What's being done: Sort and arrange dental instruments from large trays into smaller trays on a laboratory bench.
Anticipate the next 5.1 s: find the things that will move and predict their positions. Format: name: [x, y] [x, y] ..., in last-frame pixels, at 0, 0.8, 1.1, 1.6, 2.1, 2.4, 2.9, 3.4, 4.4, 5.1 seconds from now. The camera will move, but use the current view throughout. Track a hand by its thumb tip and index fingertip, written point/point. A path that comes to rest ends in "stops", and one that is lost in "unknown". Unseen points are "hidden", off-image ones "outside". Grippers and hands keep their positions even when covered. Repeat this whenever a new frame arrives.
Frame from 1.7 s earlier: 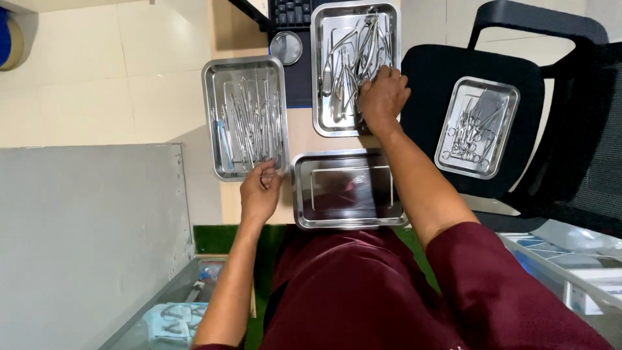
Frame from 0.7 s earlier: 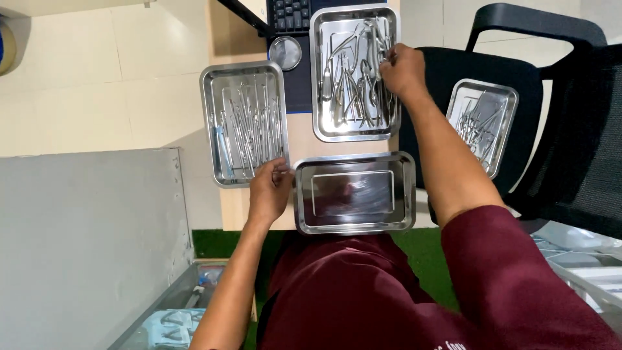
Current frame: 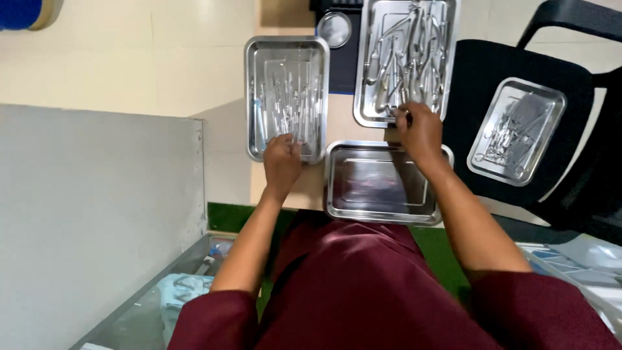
shallow steel tray: [387, 183] [435, 171] [440, 173] [430, 173] [426, 161] [415, 180] stops
bunch of thin dental instruments: hidden hidden hidden hidden [327, 91] [357, 124] [367, 154] [343, 134] [354, 157] [378, 176]
left hand: [298, 143]/[292, 136] [330, 96]/[324, 95] [330, 99]/[327, 96] [325, 98]/[322, 91] [331, 91]/[332, 82] [360, 126]/[364, 116] [377, 152]/[383, 146] [353, 132]/[356, 120] [358, 151]/[360, 139] [388, 175]/[394, 171]
right hand: [397, 113]/[400, 110] [406, 147]/[410, 142] [402, 147]/[407, 141] [399, 168]/[403, 157] [395, 165]/[397, 143] [379, 126]/[375, 125] [391, 130]/[387, 128] [395, 144]/[392, 133] [366, 139]/[365, 136] [391, 159]/[390, 160]

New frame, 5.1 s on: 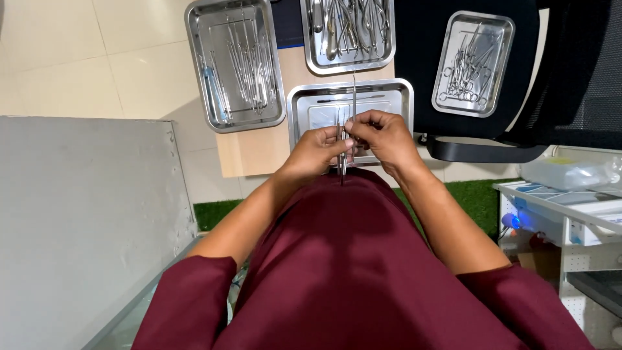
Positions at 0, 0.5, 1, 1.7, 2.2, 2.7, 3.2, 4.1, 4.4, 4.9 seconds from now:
bunch of thin dental instruments: [341, 146] [346, 128] [368, 155] [313, 139] [290, 148] [345, 136] [359, 149] [353, 173] [360, 174] [356, 181]
steel dental probe: [354, 112] [369, 103] [394, 144] [367, 121] [361, 111] [365, 153] stops
left hand: [350, 143]/[357, 138] [353, 131]/[356, 121] [374, 159]/[378, 136] [317, 142]/[315, 122] [297, 149]/[293, 130] [352, 136]/[350, 118] [361, 148]/[366, 125] [354, 169]/[350, 154] [349, 173]/[347, 163] [357, 187]/[355, 172]
right hand: [350, 125]/[350, 127] [363, 120]/[359, 111] [395, 160]/[388, 138] [371, 125]/[368, 118] [366, 119]/[364, 118] [352, 162]/[353, 150] [367, 173]/[365, 165] [377, 191]/[372, 181] [376, 205]/[377, 187] [373, 207]/[371, 196]

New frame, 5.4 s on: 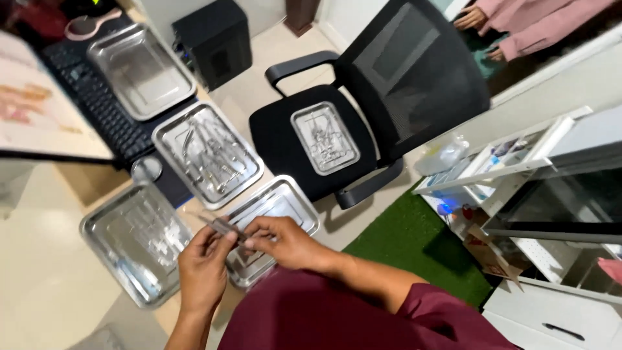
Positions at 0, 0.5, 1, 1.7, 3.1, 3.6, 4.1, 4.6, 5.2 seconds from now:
shallow steel tray: [266, 227] [266, 227] [266, 227] [266, 227] [269, 203] [262, 200] [224, 220] stops
bunch of thin dental instruments: [227, 230] [218, 216] [203, 213] [202, 232] [163, 236] [162, 240] [192, 236] hidden hidden
thin steel dental pick: hidden hidden hidden hidden hidden hidden hidden [201, 230] [240, 205]
long steel dental explorer: hidden hidden hidden hidden hidden hidden hidden [194, 246] [177, 249]
left hand: [233, 233]/[229, 218] [216, 219]/[218, 206] [206, 216]/[207, 198] [208, 232]/[210, 219] [164, 234]/[159, 221] [162, 237]/[158, 224] [188, 235]/[186, 223] [194, 243]/[190, 228] [171, 245]/[174, 230]
right hand: [249, 242]/[245, 240] [239, 228]/[237, 220] [237, 225]/[237, 220] [229, 238]/[227, 238] [312, 175]/[320, 176] [308, 171]/[316, 172] [248, 206]/[248, 205] [245, 219]/[244, 214] [265, 200]/[261, 199]

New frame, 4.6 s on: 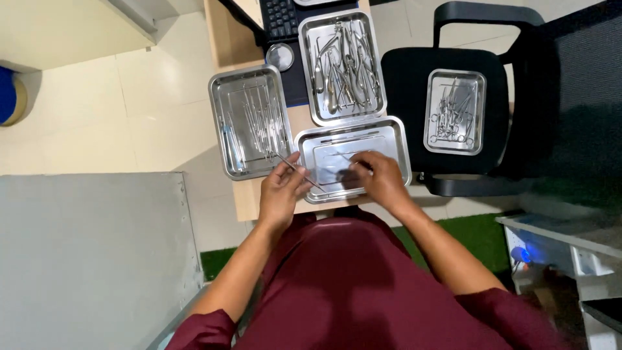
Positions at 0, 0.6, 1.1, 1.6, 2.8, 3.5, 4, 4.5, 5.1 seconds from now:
thin steel dental pick: [356, 160] [364, 153] [363, 154] [361, 154] [394, 171] stops
long steel dental explorer: [299, 172] [287, 168] [294, 169] [285, 173] [351, 167] [361, 181] [354, 193] [359, 202] [365, 200]
left hand: [302, 170]/[300, 155] [284, 163]/[288, 151] [290, 165]/[295, 155] [282, 168]/[287, 158] [328, 161]/[334, 154] [335, 177]/[341, 173] [330, 195]/[331, 195] [331, 202]/[333, 205] [335, 200]/[335, 199]
right hand: [351, 168]/[352, 163] [366, 159]/[362, 156] [360, 160]/[357, 155] [357, 154]/[359, 152] [369, 175]/[368, 169] [375, 185]/[372, 177] [370, 193]/[366, 185] [384, 198]/[375, 191] [391, 189]/[384, 183]

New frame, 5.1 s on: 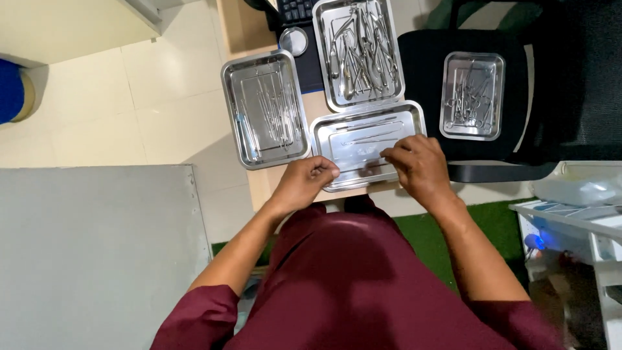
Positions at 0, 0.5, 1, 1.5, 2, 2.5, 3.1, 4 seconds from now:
long steel dental explorer: [362, 167] [374, 138] [390, 133] [401, 117] stops
small bunch of dental probes: hidden hidden hidden hidden hidden hidden [305, 94] [295, 105]
left hand: [335, 171]/[335, 172] [295, 163]/[295, 165] [306, 149]/[304, 151] [326, 91]/[312, 83] [310, 88]/[306, 88] [308, 89]/[308, 89] [304, 94]/[304, 94] [296, 100]/[296, 96]
right hand: [391, 161]/[384, 154] [382, 139]/[377, 137] [396, 138]/[396, 132] [408, 149]/[412, 145] [419, 163]/[424, 159] [411, 165]/[416, 161] [416, 161]/[421, 156] [289, 65]/[299, 74]

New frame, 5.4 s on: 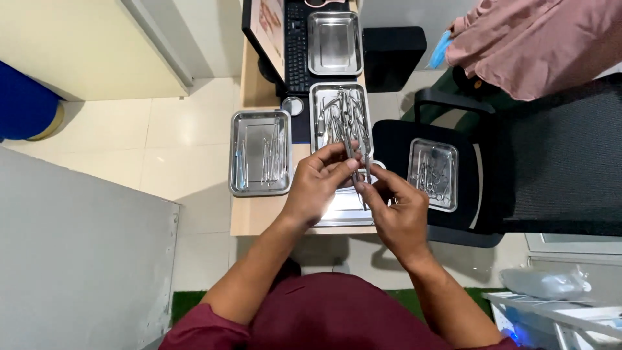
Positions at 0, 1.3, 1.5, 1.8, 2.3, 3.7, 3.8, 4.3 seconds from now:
small bunch of dental probes: [354, 165] [282, 176] [271, 192] [268, 194] [315, 186] hidden hidden hidden
pointed steel dental instrument: [367, 167] [343, 165] [334, 176] [328, 168] hidden hidden hidden hidden
hooked steel dental probe: hidden hidden hidden hidden hidden [344, 187] [342, 184] [337, 177]
left hand: [353, 162]/[357, 146] [282, 171]/[283, 157] [268, 184]/[268, 172] [266, 190]/[266, 178] [314, 185]/[315, 172] [343, 183]/[351, 159] [341, 182]/[349, 160] [335, 180]/[346, 161]
right hand: [360, 186]/[367, 164] [341, 172]/[340, 165] [334, 177]/[333, 176] [330, 175]/[328, 176] [319, 203]/[321, 193] [364, 194]/[359, 188] [364, 194]/[358, 188] [363, 190]/[357, 184]

